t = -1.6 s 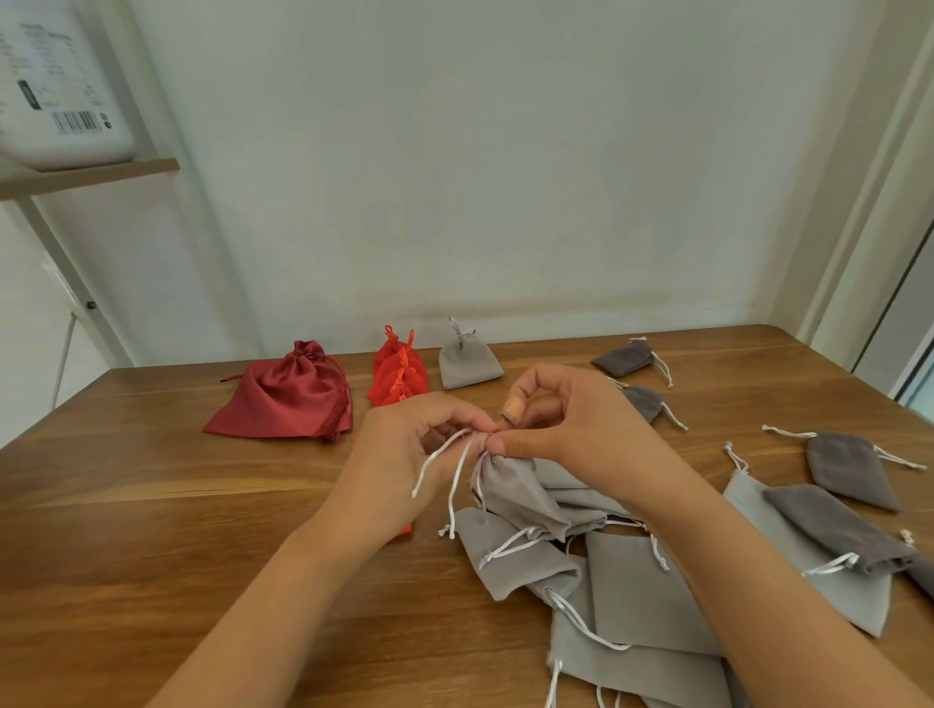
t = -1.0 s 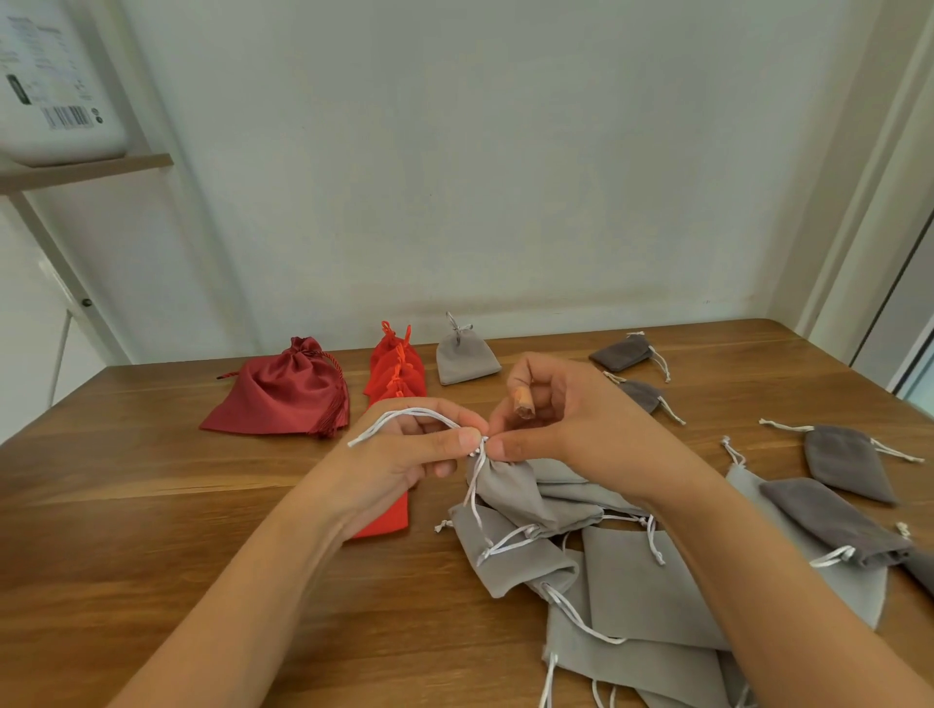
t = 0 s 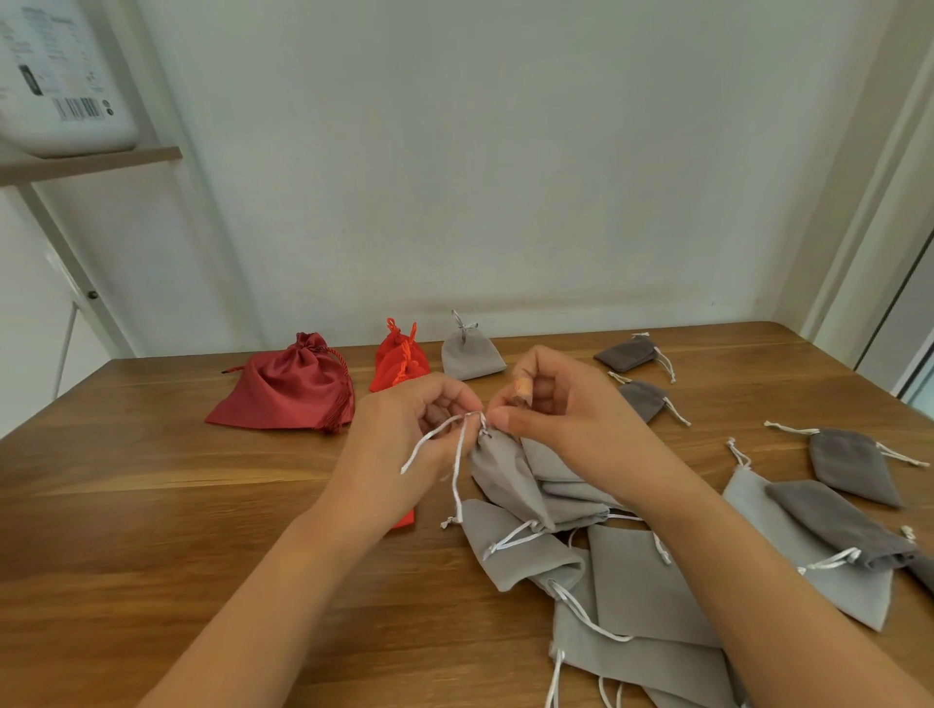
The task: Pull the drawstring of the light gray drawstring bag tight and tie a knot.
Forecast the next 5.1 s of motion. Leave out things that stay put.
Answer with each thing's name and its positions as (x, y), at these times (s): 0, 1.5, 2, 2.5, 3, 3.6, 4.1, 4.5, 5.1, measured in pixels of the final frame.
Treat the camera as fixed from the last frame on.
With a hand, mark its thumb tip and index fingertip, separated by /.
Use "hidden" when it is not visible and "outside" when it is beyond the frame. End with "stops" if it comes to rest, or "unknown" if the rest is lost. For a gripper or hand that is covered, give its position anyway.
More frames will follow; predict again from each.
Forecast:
light gray drawstring bag: (506, 476) (508, 462) (478, 477) (501, 503) (504, 479) (506, 474) (490, 423) (509, 434) (522, 483)
left hand: (484, 422)/(488, 417) (485, 408)/(489, 411) (462, 387)/(478, 405) (487, 464)/(484, 463) (473, 415)/(485, 424) (493, 412)/(488, 428) (470, 406)/(479, 406) (474, 433)/(477, 424) (486, 437)/(489, 426)
right hand: (492, 421)/(520, 407) (523, 401)/(499, 386) (484, 408)/(481, 412) (472, 424)/(465, 417) (478, 422)/(470, 402) (477, 405)/(484, 411) (476, 415)/(486, 419) (488, 397)/(484, 389) (481, 444)/(486, 435)

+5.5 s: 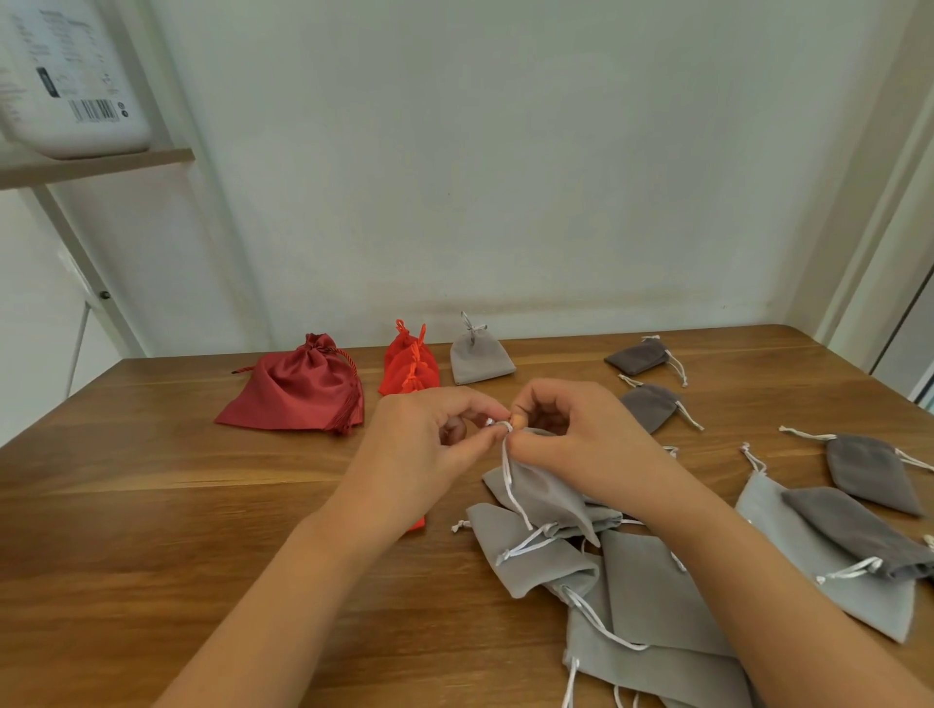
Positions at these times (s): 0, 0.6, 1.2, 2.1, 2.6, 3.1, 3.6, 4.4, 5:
light gray drawstring bag: (543, 493) (515, 484) (493, 489) (525, 474) (513, 468) (496, 425) (490, 366) (507, 355) (483, 355)
light gray drawstring bag: (561, 468) (561, 468) (561, 468) (561, 468) (561, 468) (561, 468) (619, 435) (624, 443) (586, 383)
left hand: (505, 432)/(515, 423) (500, 423)/(504, 417) (501, 406)/(495, 400) (498, 406)/(497, 418) (509, 402)/(507, 415) (467, 395)/(481, 406) (456, 342)/(457, 342) (521, 369)/(522, 375) (523, 417)/(516, 380)
right hand: (502, 444)/(510, 443) (510, 422)/(524, 407) (519, 424)/(542, 397) (530, 403)/(522, 399) (540, 404)/(538, 406) (558, 392)/(558, 362) (569, 418)/(566, 400) (595, 421)/(582, 410) (565, 356)/(544, 359)

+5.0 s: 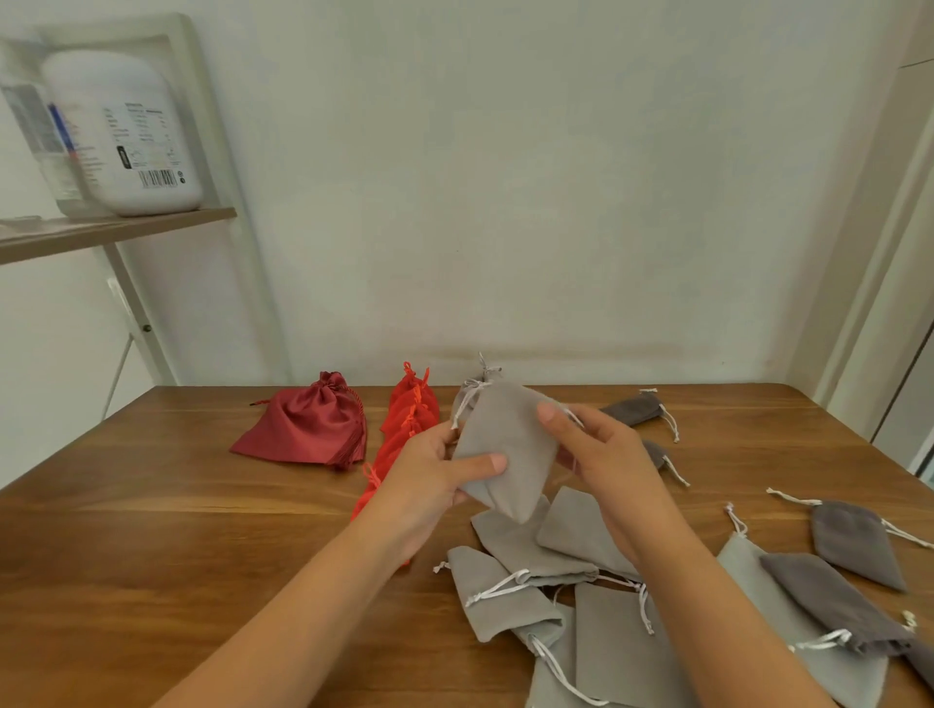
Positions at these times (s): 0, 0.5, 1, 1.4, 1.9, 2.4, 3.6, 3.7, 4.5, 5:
light gray drawstring bag: (509, 448) (500, 497) (446, 473) (445, 463) (439, 454) (469, 538) (467, 530) (471, 520) (501, 523) (490, 524)
left hand: (505, 465)/(503, 429) (462, 424)/(487, 420) (385, 390)/(413, 394) (367, 388)/(384, 384) (366, 379)/(395, 387) (482, 452)/(505, 466) (478, 445)/(498, 458) (469, 436)/(489, 450) (472, 444)/(458, 436) (478, 455)/(480, 448)
right hand: (543, 410)/(528, 411) (513, 421)/(492, 419) (535, 446)/(520, 436) (567, 420)/(558, 418) (581, 405)/(574, 404) (521, 427)/(512, 423) (488, 454)/(494, 432) (473, 477)/(486, 449) (499, 431)/(475, 467) (492, 433)/(469, 440)

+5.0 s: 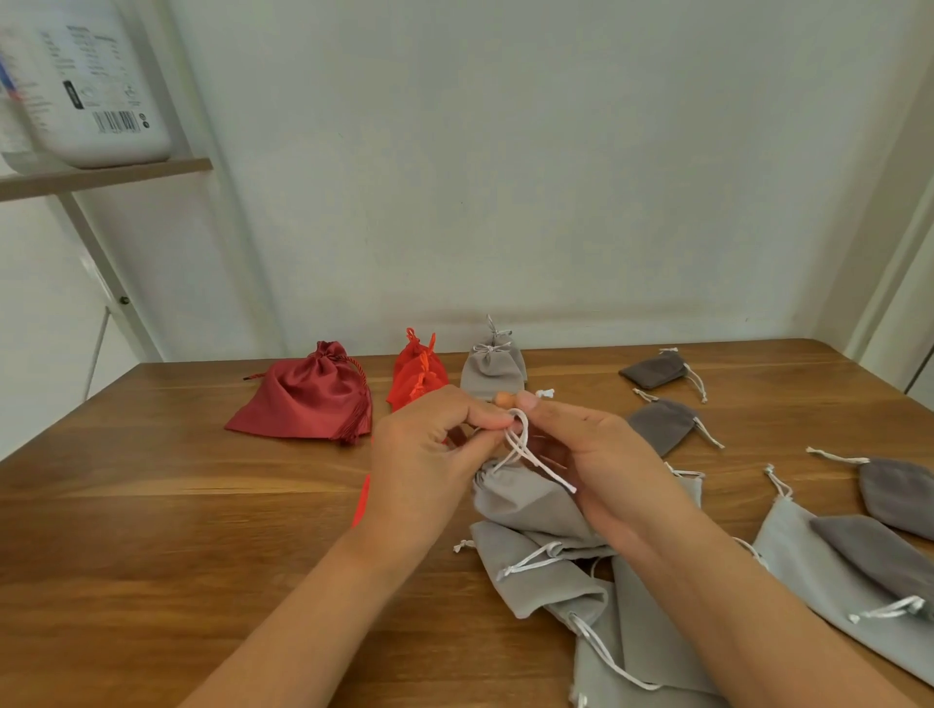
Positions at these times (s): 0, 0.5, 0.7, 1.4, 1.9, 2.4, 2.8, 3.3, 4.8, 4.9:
light gray drawstring bag: (525, 499) (548, 489) (557, 486) (542, 513) (540, 504) (539, 503) (531, 480) (532, 474) (542, 498) (540, 501)
left hand: (503, 423)/(507, 414) (476, 385)/(476, 404) (497, 399)/(480, 417) (531, 448)/(554, 489) (513, 418)/(526, 462) (506, 420)/(509, 475) (487, 421)/(501, 426) (480, 413)/(498, 406) (504, 433)/(506, 417) (507, 433)/(518, 414)
right hand: (519, 398)/(493, 406) (595, 366)/(588, 376) (606, 359)/(600, 370) (524, 410)/(493, 393) (534, 403)/(515, 385) (544, 397)/(532, 396) (552, 388)/(542, 396) (536, 399)/(524, 410) (511, 445)/(527, 427) (511, 446)/(530, 430)

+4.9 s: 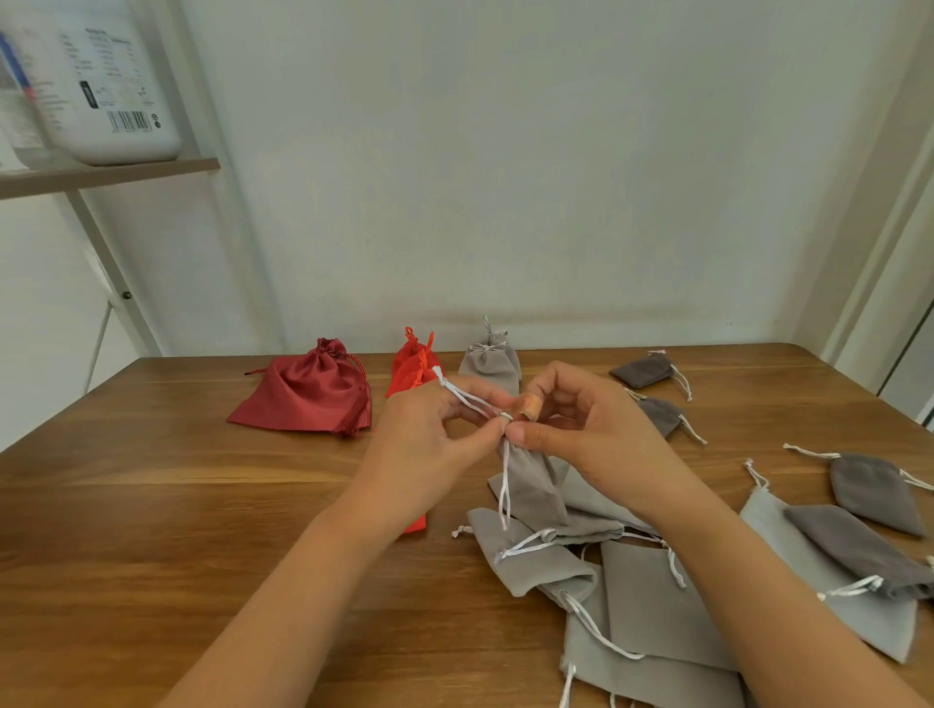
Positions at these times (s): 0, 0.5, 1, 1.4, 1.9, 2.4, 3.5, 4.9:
light gray drawstring bag: (534, 486) (531, 488) (530, 488) (531, 491) (527, 490) (530, 480) (545, 479) (548, 463)
left hand: (504, 423)/(515, 405) (510, 441)/(507, 432) (502, 422)/(510, 410) (509, 428)/(518, 422) (504, 439)/(503, 436) (499, 421)/(505, 415) (520, 449)/(524, 446) (546, 439)/(544, 433)
right hand: (508, 435)/(526, 420) (504, 441)/(525, 427) (507, 436)/(532, 409) (512, 433)/(547, 415) (508, 439)/(543, 417) (515, 422)/(537, 398) (546, 409)/(553, 394) (552, 381)/(519, 376)

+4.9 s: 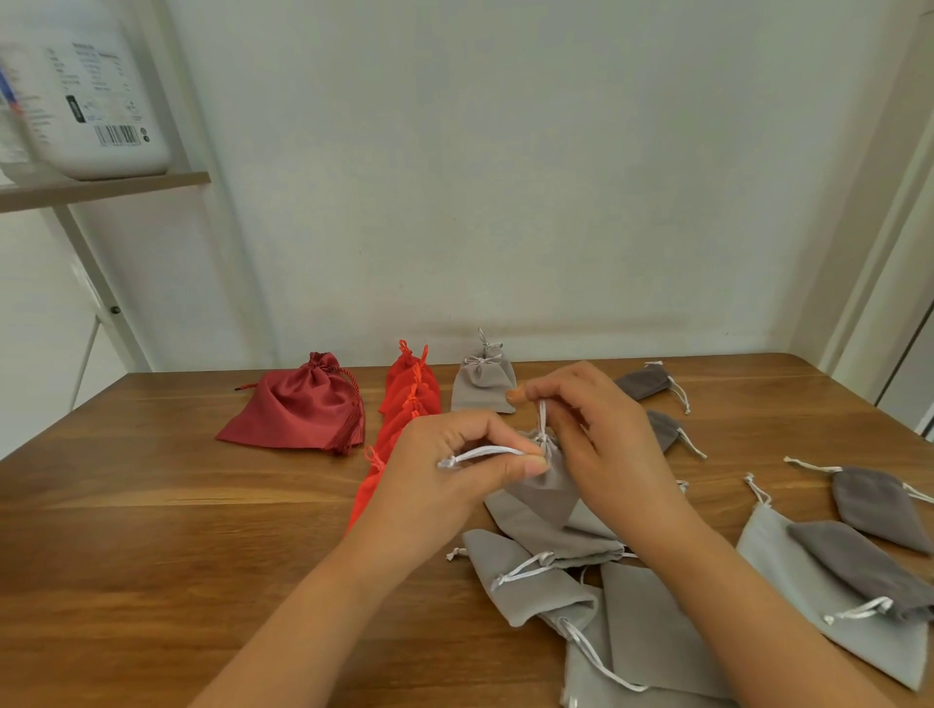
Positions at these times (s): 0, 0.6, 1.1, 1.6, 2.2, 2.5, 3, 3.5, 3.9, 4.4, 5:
light gray drawstring bag: (544, 483) (519, 494) (528, 525) (545, 537) (508, 401) (504, 406) (520, 428) (555, 439) (554, 431) (550, 510) (512, 528)
left hand: (542, 459)/(540, 453) (488, 410)/(508, 430) (502, 469)/(504, 486) (508, 455)/(499, 484) (500, 441)/(498, 436) (501, 456)/(497, 447) (500, 482)/(498, 474) (513, 443)/(515, 432) (510, 425)/(514, 400) (503, 437)/(508, 427) (504, 433)/(501, 418)
right hand: (548, 397)/(513, 392) (514, 409)/(501, 410) (498, 438)/(489, 443) (497, 437)/(480, 429) (495, 447)/(502, 444) (505, 439)/(503, 429) (495, 478)/(471, 390) (502, 454)/(513, 441) (505, 437)/(509, 429) (511, 421)/(510, 428) (509, 445)/(525, 396)

